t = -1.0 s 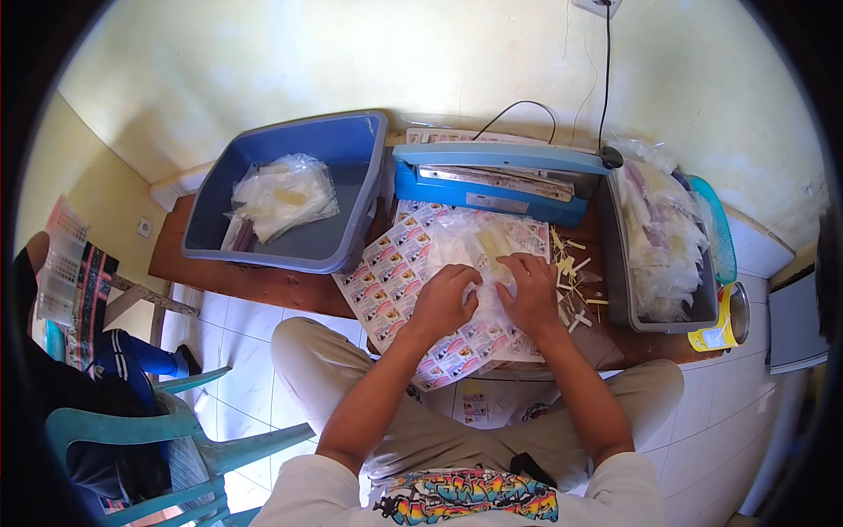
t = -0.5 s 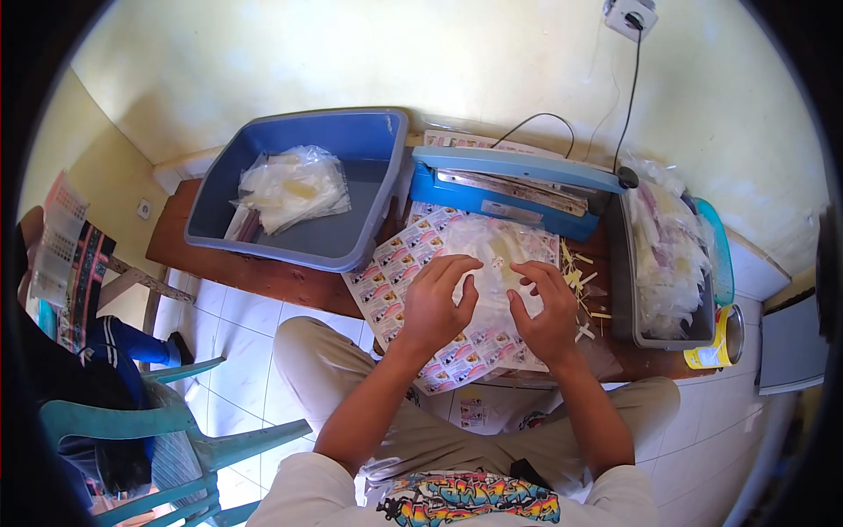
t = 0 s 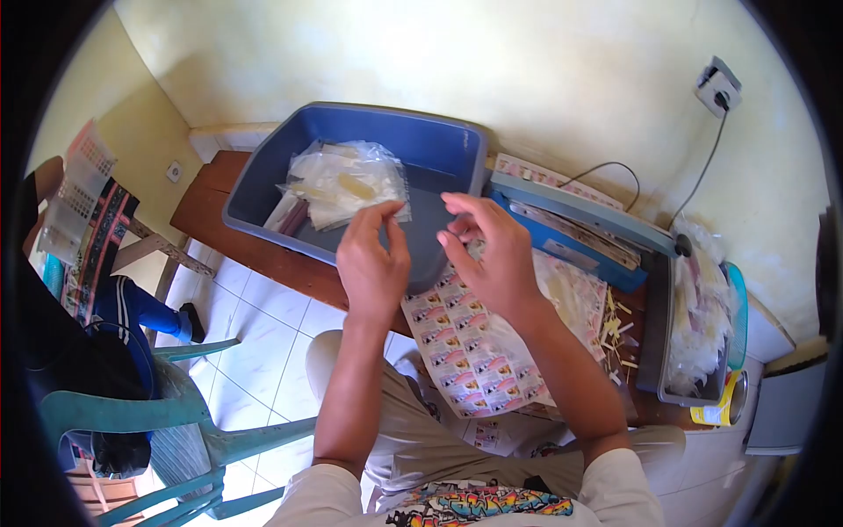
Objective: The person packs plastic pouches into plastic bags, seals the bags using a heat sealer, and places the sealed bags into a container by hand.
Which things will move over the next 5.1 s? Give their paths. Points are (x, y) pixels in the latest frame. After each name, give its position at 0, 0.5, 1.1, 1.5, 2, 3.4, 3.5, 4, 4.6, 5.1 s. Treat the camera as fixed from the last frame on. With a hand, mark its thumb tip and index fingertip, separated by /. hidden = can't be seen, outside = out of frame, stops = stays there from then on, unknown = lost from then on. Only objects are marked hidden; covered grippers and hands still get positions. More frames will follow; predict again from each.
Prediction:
pale yellow plastic pouch: (356, 186) (356, 186) (351, 186) (354, 182) (463, 193) (569, 297) stops
clear plastic bag: (551, 300) (551, 300) (551, 300) (551, 300) (551, 300) (568, 323) (567, 322) (567, 317) stops
left hand: (393, 221)/(397, 206) (330, 191)/(333, 181) (337, 205)/(342, 199) (335, 204)/(342, 196) (445, 195)/(447, 169) (556, 334)/(557, 326) (551, 335)/(556, 326) (547, 336)/(551, 321) (548, 327)/(549, 305) (541, 326)/(552, 300)
right hand: (446, 235)/(448, 199) (355, 193)/(356, 172) (361, 187)/(353, 182) (354, 184)/(348, 177) (474, 213)/(469, 186) (583, 332)/(592, 324) (585, 329)/(594, 324) (584, 328)/(589, 323) (577, 331)/(591, 298) (568, 335)/(573, 301)

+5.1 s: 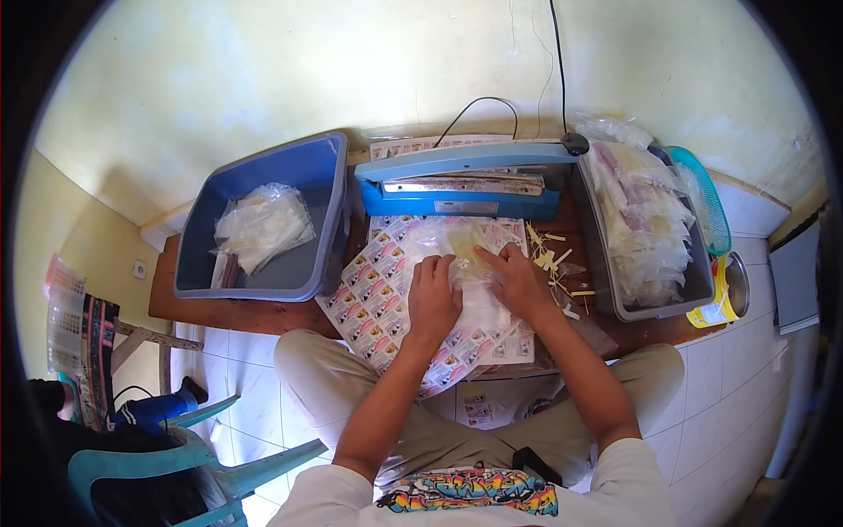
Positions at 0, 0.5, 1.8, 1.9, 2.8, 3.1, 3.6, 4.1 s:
clear plastic bag: (473, 267) (470, 269) (472, 276) (472, 275) (397, 246) (397, 246) hidden hidden
left hand: (456, 288)/(453, 258) (456, 288)/(447, 253) (459, 292)/(451, 259) (460, 293)/(451, 259) (278, 225)/(269, 209) (230, 219)/(226, 208) (238, 235)/(233, 229) (243, 235)/(239, 231)
right hand: (492, 286)/(480, 251) (487, 290)/(480, 256) (489, 287)/(495, 267) (488, 291)/(493, 268) (304, 237)/(290, 202) (250, 198)/(245, 184) (251, 209)/(250, 201) (264, 200)/(261, 194)

